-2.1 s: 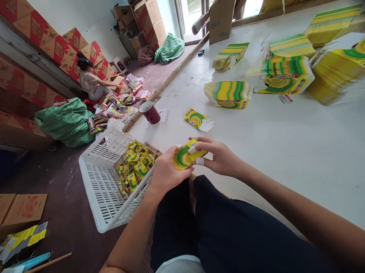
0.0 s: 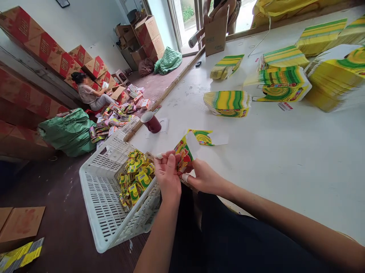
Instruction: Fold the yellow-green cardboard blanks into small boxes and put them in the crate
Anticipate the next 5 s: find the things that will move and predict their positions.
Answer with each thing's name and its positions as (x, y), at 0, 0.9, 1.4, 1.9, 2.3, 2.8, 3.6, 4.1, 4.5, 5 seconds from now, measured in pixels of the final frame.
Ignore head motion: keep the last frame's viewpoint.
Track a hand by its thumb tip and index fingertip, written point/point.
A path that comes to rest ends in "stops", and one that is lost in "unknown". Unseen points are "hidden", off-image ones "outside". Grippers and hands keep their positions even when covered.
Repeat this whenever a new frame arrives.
yellow-green cardboard box blank: (184, 154) (172, 160) (168, 167) (165, 169) (168, 167) (182, 163) (182, 165) (175, 165) (186, 172) (180, 171)
left hand: (171, 153)/(164, 156) (153, 163)/(154, 145) (156, 164)/(160, 145) unknown
right hand: (185, 176)/(181, 171) (188, 168)/(183, 157) (187, 178)/(188, 163) (185, 180)/(185, 164) (181, 184)/(180, 169) (196, 155)/(188, 162) (183, 163)/(195, 168) (188, 168)/(186, 167) (190, 169)/(189, 170) (181, 178)/(171, 163)

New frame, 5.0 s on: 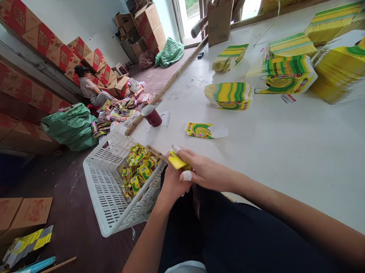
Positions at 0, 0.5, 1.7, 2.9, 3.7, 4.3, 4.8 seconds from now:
yellow-green cardboard box blank: (201, 130) (201, 130) (201, 130) (201, 128) (181, 141) (163, 159) (164, 159)
left hand: (193, 170)/(183, 154) (185, 168)/(177, 155) (180, 174)/(174, 159) (177, 169)/(175, 162) (180, 159)/(175, 153) (163, 153)/(172, 140) (163, 154)/(173, 142)
right hand: (180, 168)/(171, 154) (190, 161)/(178, 159) (184, 173)/(181, 157) (211, 133)/(208, 127) (191, 151)/(191, 140) (181, 165)/(181, 154) (182, 164)/(184, 155)

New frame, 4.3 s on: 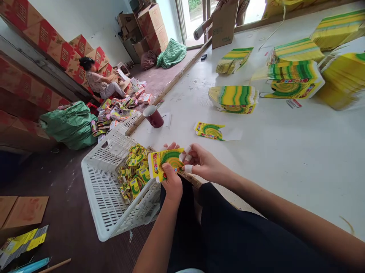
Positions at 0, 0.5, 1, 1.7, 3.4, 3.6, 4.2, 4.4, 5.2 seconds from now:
yellow-green cardboard box blank: (167, 163) (168, 164) (167, 161) (164, 165) (188, 165) (180, 160) (182, 160) (177, 160) (185, 165)
left hand: (166, 156)/(175, 143) (167, 158)/(176, 145) (158, 158)/(165, 143) (159, 163)/(165, 156) (206, 170)/(179, 149) (202, 165)/(172, 144) (195, 162)/(174, 144) (196, 163)/(171, 142) (200, 170)/(179, 146)
right hand: (184, 169)/(185, 157) (185, 169)/(187, 158) (186, 172)/(181, 153) (179, 180)/(174, 165) (185, 157)/(182, 161) (186, 149)/(187, 160) (196, 158)/(196, 158) (191, 156)/(193, 159) (191, 155)/(196, 156)

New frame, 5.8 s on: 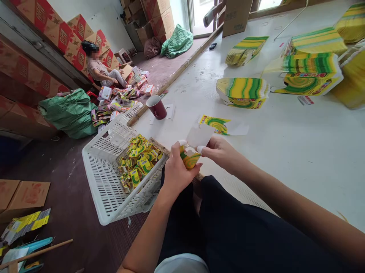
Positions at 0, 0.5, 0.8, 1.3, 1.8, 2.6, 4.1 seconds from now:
yellow-green cardboard box blank: (190, 154) (184, 151) (189, 151) (186, 155) (186, 155) (187, 155) (125, 164)
yellow-green cardboard box blank: (217, 125) (217, 125) (217, 125) (217, 125) (217, 125) (217, 125) (210, 124)
left hand: (199, 163)/(183, 143) (196, 163)/(181, 143) (192, 162)/(179, 146) (196, 166)/(185, 153) (195, 167)/(186, 153) (196, 167)/(189, 156) (141, 161)/(122, 155)
right hand: (197, 150)/(192, 149) (188, 158)/(176, 147) (196, 151)/(184, 144) (193, 156)/(189, 157) (195, 159)/(188, 161) (194, 159)/(189, 159) (213, 129)/(212, 124)

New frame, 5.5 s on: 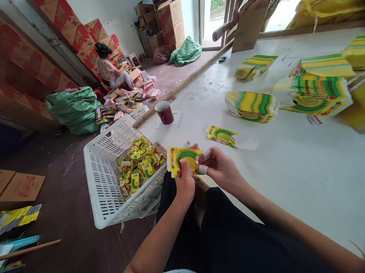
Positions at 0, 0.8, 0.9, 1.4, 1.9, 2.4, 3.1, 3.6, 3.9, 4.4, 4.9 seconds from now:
yellow-green cardboard box blank: (185, 161) (181, 164) (183, 162) (187, 167) (198, 162) (193, 161) (209, 173) (198, 168) (200, 165) (201, 168) (198, 170)
left hand: (182, 156)/(198, 151) (174, 162)/(194, 148) (171, 159)/(191, 143) (168, 155)/(180, 154) (185, 164)/(174, 145) (207, 170)/(190, 157) (218, 181)/(200, 157) (208, 180)/(198, 158) (202, 176)/(191, 157) (205, 179)/(199, 164) (203, 182)/(198, 166)
right hand: (196, 170)/(202, 164) (197, 175)/(200, 166) (196, 177)/(199, 165) (193, 182)/(196, 171) (217, 154)/(206, 160) (209, 162)/(206, 160) (205, 159)/(193, 158) (198, 173)/(186, 154) (204, 164)/(190, 153) (206, 172)/(199, 168) (202, 176)/(199, 166)

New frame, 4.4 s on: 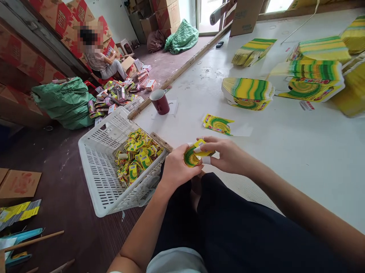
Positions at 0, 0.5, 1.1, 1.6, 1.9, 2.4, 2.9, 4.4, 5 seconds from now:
yellow-green cardboard box blank: (196, 153) (194, 156) (187, 156) (189, 156) hidden hidden hidden hidden hidden
yellow-green cardboard box blank: (220, 124) (220, 124) (220, 124) (220, 124) (217, 122) (218, 122) (197, 126) (180, 142) (191, 145)
left hand: (200, 165)/(195, 152) (199, 168)/(194, 153) (191, 166)/(184, 148) (188, 162)/(179, 146) (151, 151)/(132, 142) (174, 156)/(171, 149) (190, 154)/(185, 143) (176, 139)/(172, 137) (204, 156)/(184, 142)
right hand: (202, 158)/(195, 155) (197, 162)/(195, 152) (190, 163)/(184, 138) (190, 159)/(191, 135) (224, 129)/(223, 124) (224, 130)/(227, 125) (204, 139)/(207, 125) (204, 143)/(195, 147) (194, 135)/(187, 123)

